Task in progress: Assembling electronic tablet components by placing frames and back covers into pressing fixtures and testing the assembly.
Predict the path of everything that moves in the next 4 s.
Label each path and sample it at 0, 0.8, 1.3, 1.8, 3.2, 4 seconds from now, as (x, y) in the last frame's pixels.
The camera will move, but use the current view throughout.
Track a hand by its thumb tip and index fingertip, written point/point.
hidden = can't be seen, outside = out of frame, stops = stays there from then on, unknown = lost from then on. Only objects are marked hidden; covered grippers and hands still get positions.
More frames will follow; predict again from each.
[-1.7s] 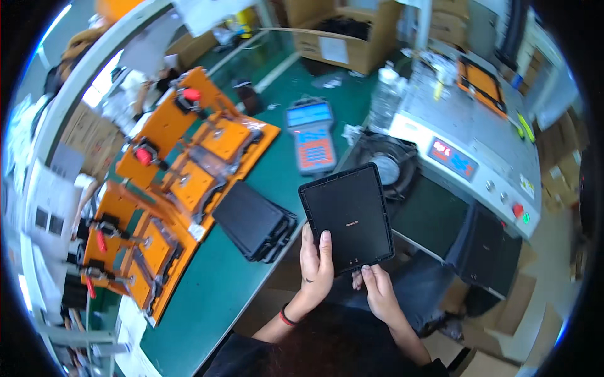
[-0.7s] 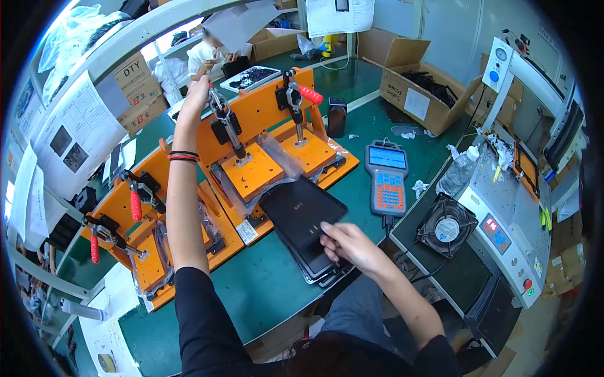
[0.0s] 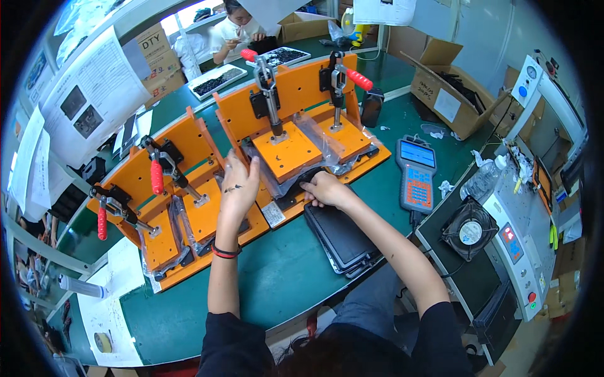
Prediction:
black tablet back cover: hidden (294, 192) (347, 202) (395, 235) (345, 218) (344, 222)
left hand: (254, 157)/(233, 151) (262, 162)/(260, 169) (242, 118)/(223, 111) (227, 51)/(264, 35) (262, 159)/(303, 157) (314, 184)/(301, 172)
right hand: (299, 184)/(307, 197) (307, 173)/(306, 177) (364, 228)/(357, 233) (407, 281)/(399, 278) (370, 262)/(373, 249) (361, 251)/(367, 254)

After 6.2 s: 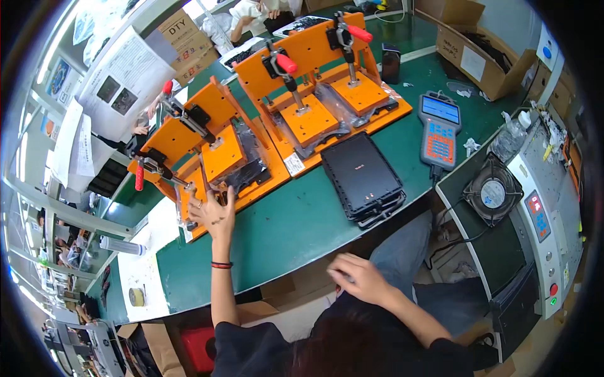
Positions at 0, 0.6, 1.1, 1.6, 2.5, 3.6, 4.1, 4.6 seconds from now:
black tablet back cover: (245, 174) (243, 174) (268, 194) (310, 220) hidden hidden (340, 213) (340, 213)
black rectangular tablet frame: (574, 162) (574, 162) (574, 162) (574, 162) (574, 162) (563, 180) (577, 148) (414, 238)
black rectangular tablet frame: hidden hidden hidden hidden hidden outside hidden (574, 189)
red-handled toggle clamp lever: (168, 88) (168, 88) (168, 88) (158, 111) hidden hidden hidden (193, 127)
left hand: (220, 192)/(203, 191) (219, 186)/(221, 182) (173, 179)/(173, 180) (136, 93)/(160, 79) (495, 266)/(507, 246) (581, 195)/(564, 144) unknown
right hand: (342, 273)/(343, 270) (260, 183)/(258, 176) (296, 221)/(286, 210) (334, 254)/(331, 244) outside unknown

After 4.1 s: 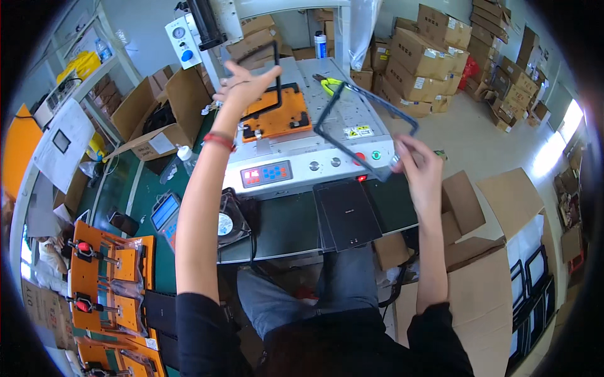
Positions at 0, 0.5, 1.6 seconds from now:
black rectangular tablet frame: (253, 81) (219, 312) (226, 309)
black rectangular tablet frame: (365, 129) (279, 106) (280, 109)
left hand: (286, 75)/(229, 67) (208, 319)/(202, 297) (221, 320)/(212, 291)
right hand: (403, 147)/(399, 139) (294, 123)/(297, 117) (266, 125)/(274, 114)

